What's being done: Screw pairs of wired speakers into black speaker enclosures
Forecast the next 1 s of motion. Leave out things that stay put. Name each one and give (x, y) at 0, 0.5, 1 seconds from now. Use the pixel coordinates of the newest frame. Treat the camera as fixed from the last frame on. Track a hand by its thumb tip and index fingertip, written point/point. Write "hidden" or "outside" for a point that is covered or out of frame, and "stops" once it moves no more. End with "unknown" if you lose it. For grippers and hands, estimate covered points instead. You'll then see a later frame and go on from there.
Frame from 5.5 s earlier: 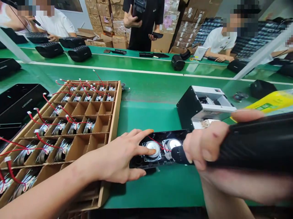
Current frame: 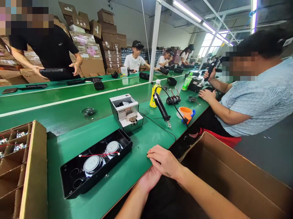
right hand: (148, 162)/(147, 158) (156, 154)/(154, 149) (152, 170)/(146, 168)

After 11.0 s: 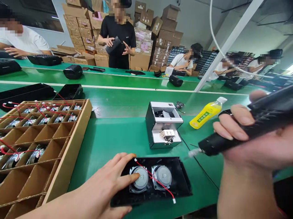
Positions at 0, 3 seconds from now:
black electric screwdriver: (250, 125) (142, 200)
black enclosure with two speakers: (151, 181) (146, 178)
right hand: outside/(249, 96) (141, 173)/(138, 204)

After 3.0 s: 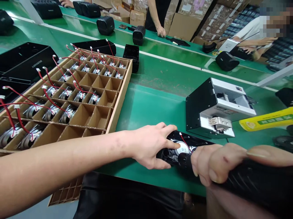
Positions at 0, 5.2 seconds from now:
black electric screwdriver: (245, 178) (247, 129)
black enclosure with two speakers: (188, 152) (213, 67)
right hand: (250, 149)/(226, 177) (203, 185)/(182, 152)

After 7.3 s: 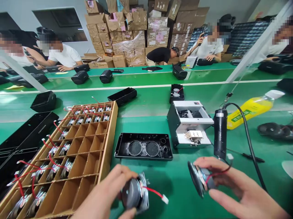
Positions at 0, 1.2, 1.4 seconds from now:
round speaker with red wire: (201, 178) (151, 146) (153, 147)
right hand: (202, 183)/(194, 165) (152, 148)/(150, 141) (156, 152)/(151, 141)

